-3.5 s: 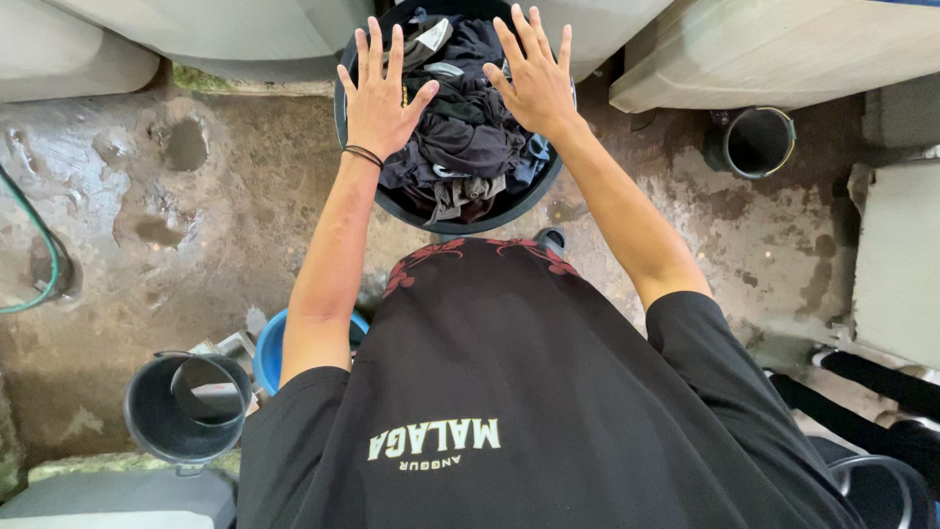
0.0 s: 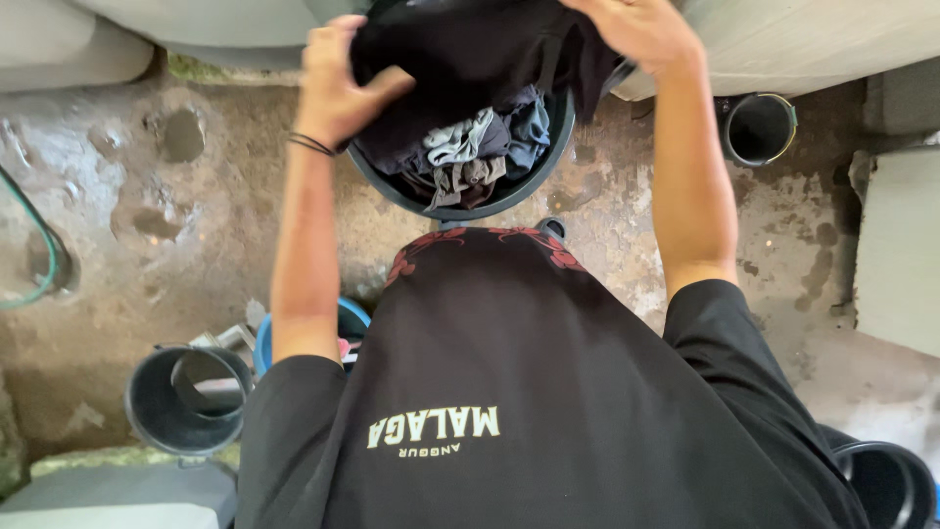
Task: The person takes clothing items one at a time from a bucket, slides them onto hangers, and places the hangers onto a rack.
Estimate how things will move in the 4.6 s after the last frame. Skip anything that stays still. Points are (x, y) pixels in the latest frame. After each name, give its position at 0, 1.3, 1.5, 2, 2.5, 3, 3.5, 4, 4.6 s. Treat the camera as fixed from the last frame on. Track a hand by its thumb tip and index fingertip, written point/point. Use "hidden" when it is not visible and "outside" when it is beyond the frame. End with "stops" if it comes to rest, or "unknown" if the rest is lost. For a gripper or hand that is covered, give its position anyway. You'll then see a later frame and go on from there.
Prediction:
black underwear: (470, 62) outside outside outside outside outside outside outside outside
left hand: (401, 76)/(367, 28) outside outside outside outside outside outside outside outside

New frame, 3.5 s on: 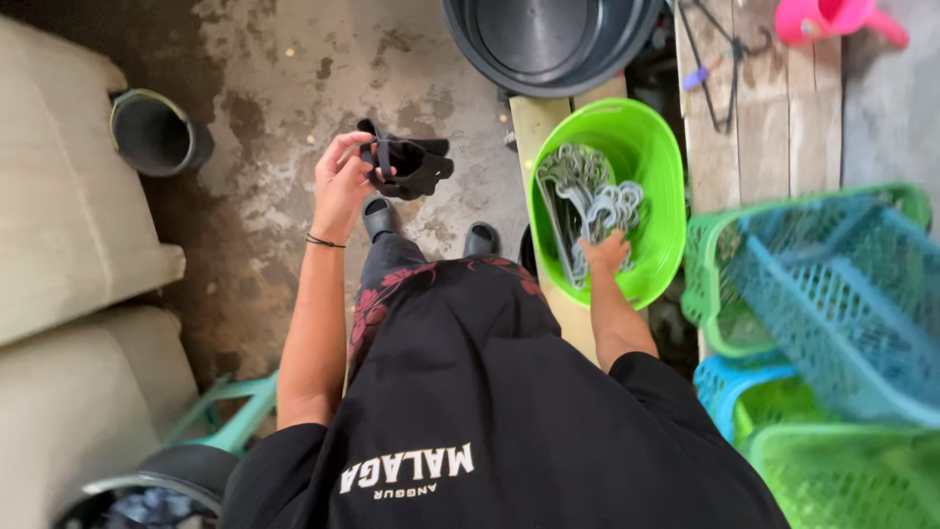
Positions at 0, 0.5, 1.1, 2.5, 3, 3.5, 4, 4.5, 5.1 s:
black underwear: (407, 162) (471, 177) (569, 169) (513, 192) (520, 204) (528, 210) (539, 211) (529, 207) (513, 214)
gray clothes hanger: hidden hidden (679, 182) (596, 163) (566, 164) (566, 164) (561, 166) (552, 165) (545, 155)
left hand: (366, 160)/(369, 138) (479, 175)/(485, 157) (553, 142)/(567, 127) unknown
right hand: (579, 232)/(614, 218) (590, 241)/(616, 231) (638, 204)/(654, 222) (668, 149)/(655, 189) (612, 160)/(633, 189) (622, 153)/(643, 181) (616, 154)/(640, 180) (615, 157)/(642, 179) (630, 126)/(607, 152)

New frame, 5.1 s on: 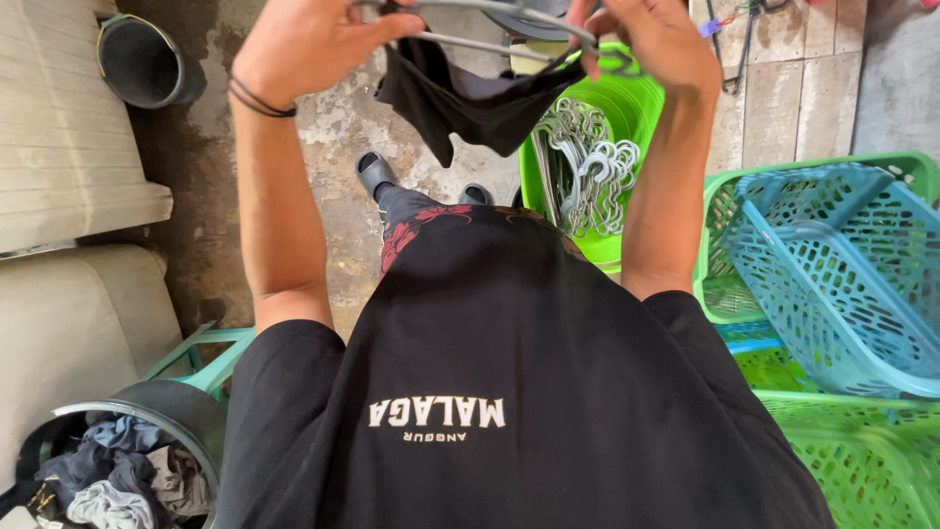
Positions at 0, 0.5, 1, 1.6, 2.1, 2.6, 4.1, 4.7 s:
black underwear: (470, 100) (455, 57) (452, 63) (437, 78) (449, 49) (445, 68) hidden (493, 39)
gray clothes hanger: (507, 26) (466, 9) (462, 10) (399, 8) (400, 4) (431, 19) hidden outside
left hand: (406, 27)/(389, 10) (357, 11)/(343, 6) (369, 19)/(360, 12) (333, 8)/(325, 1) (316, 0)/(311, 0) (312, 27)/(301, 34) unknown

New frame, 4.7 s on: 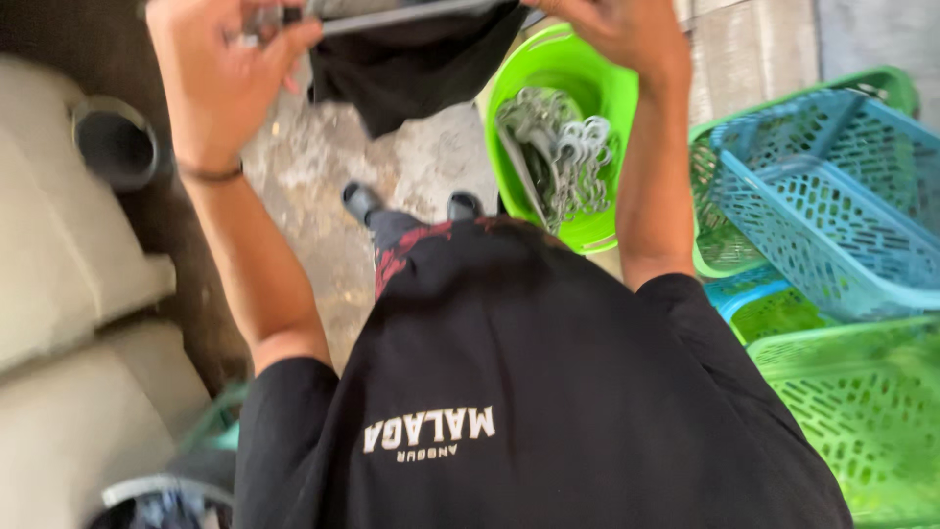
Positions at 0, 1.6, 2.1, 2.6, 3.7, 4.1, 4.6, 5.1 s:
black underwear: (411, 66) outside (560, 71) (576, 131) outside outside outside outside
gray clothes hanger: (411, 15) hidden hidden (688, 17) outside hidden hidden hidden
left hand: (302, 26)/(276, 29) outside outside outside outside unknown

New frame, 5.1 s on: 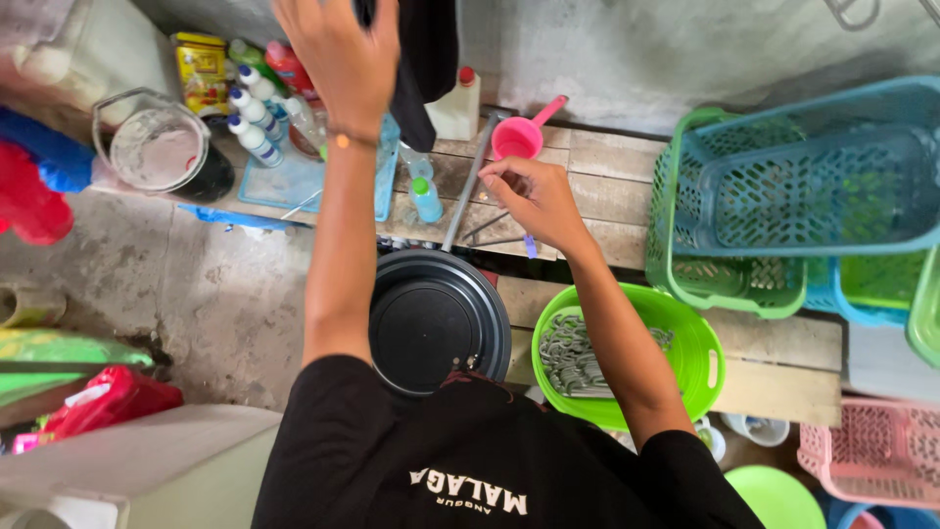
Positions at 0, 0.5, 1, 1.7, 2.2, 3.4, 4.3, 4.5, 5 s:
left hand: outside (608, 347)/(611, 341) outside/(651, 524) outside outside outside outside outside unknown
right hand: (490, 180)/(484, 176) (667, 331)/(666, 327) outside outside outside outside outside outside outside

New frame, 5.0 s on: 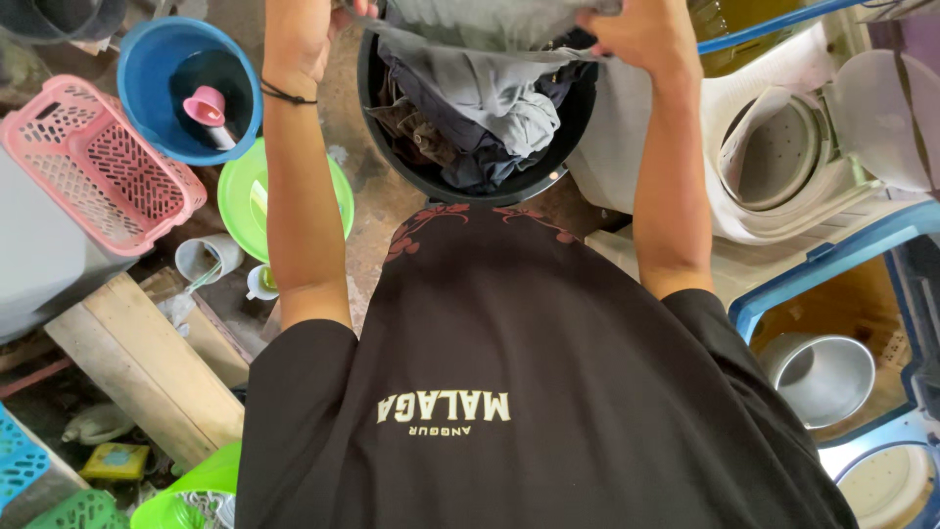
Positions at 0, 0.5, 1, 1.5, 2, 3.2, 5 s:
gray underwear: (482, 51) (489, 18) (364, 176) outside outside outside outside
right hand: (585, 19)/(603, 16) (676, 18)/outside (456, 108)/(427, 41) outside outside outside outside

